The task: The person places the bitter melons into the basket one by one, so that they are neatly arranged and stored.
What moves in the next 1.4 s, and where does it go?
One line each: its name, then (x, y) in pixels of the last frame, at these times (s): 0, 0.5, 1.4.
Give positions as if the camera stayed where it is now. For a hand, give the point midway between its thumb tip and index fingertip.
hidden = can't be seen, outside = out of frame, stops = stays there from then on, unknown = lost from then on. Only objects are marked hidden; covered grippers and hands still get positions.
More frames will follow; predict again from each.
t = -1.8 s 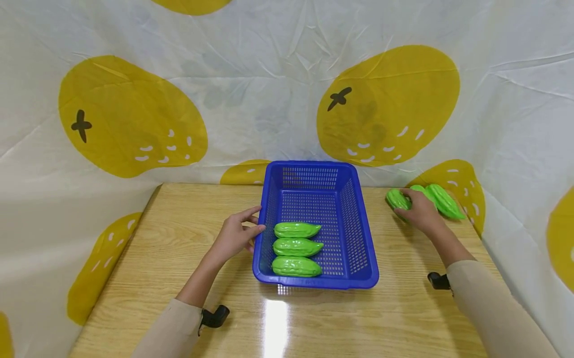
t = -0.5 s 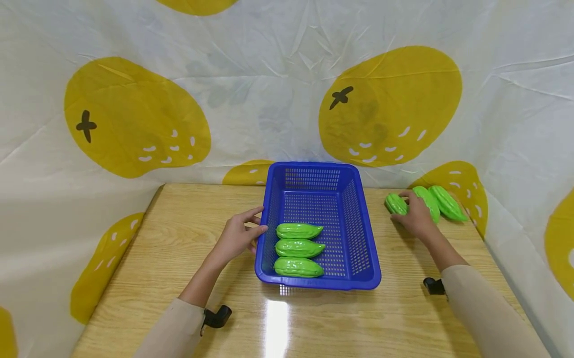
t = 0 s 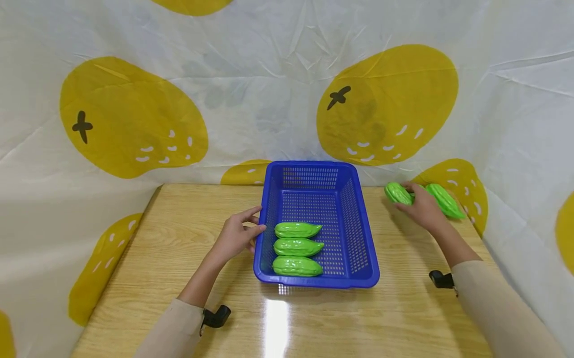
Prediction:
green bitter melon: (400, 195) (396, 187) (368, 169)
right hand: (405, 195) (401, 185) (375, 166)

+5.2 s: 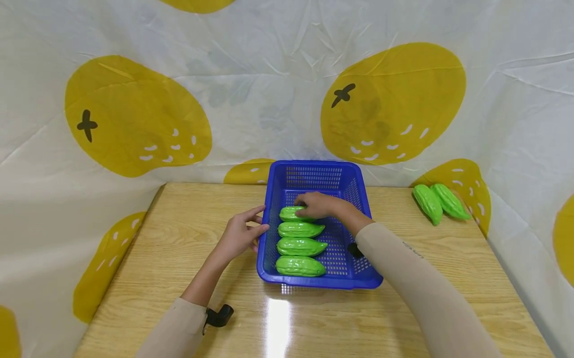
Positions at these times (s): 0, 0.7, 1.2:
right hand: (300, 210) (308, 193) (334, 178)

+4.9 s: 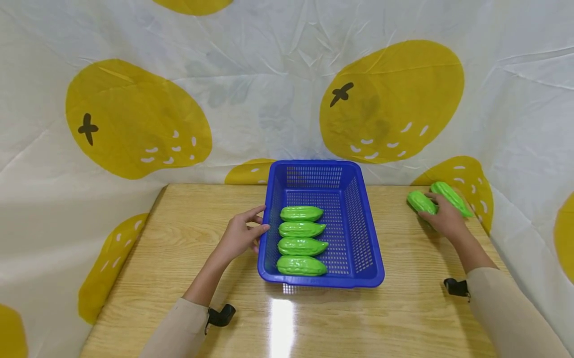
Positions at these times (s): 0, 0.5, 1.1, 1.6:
green bitter melon: (422, 204) (420, 194) (397, 174) (372, 164)
right hand: (431, 201) (426, 192) (403, 172) (377, 165)

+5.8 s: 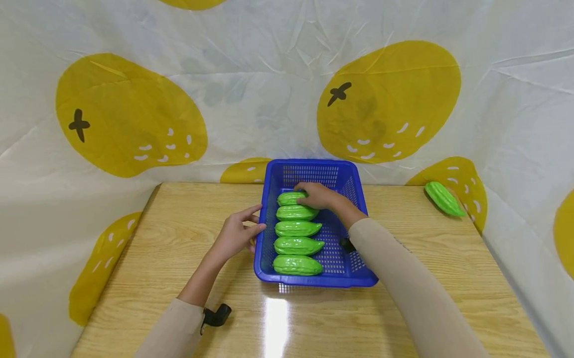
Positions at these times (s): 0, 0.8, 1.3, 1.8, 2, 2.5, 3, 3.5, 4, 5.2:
green bitter melon: (444, 199) (444, 199) (444, 199) (444, 199) (444, 199) (444, 199) (441, 196) (439, 195) (437, 196) (406, 178)
right hand: (300, 196) (306, 183) (332, 166) (393, 166) (418, 167) (453, 179) (452, 190) (452, 195) (447, 197) (413, 180)

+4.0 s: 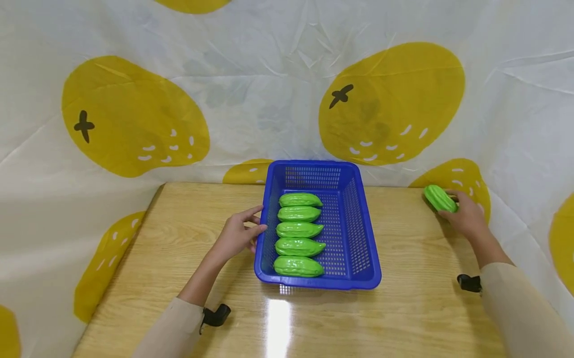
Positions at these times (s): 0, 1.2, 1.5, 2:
green bitter melon: (440, 200) (408, 182) (390, 176) (362, 163)
right hand: (451, 200) (416, 183) (399, 177) (373, 164)

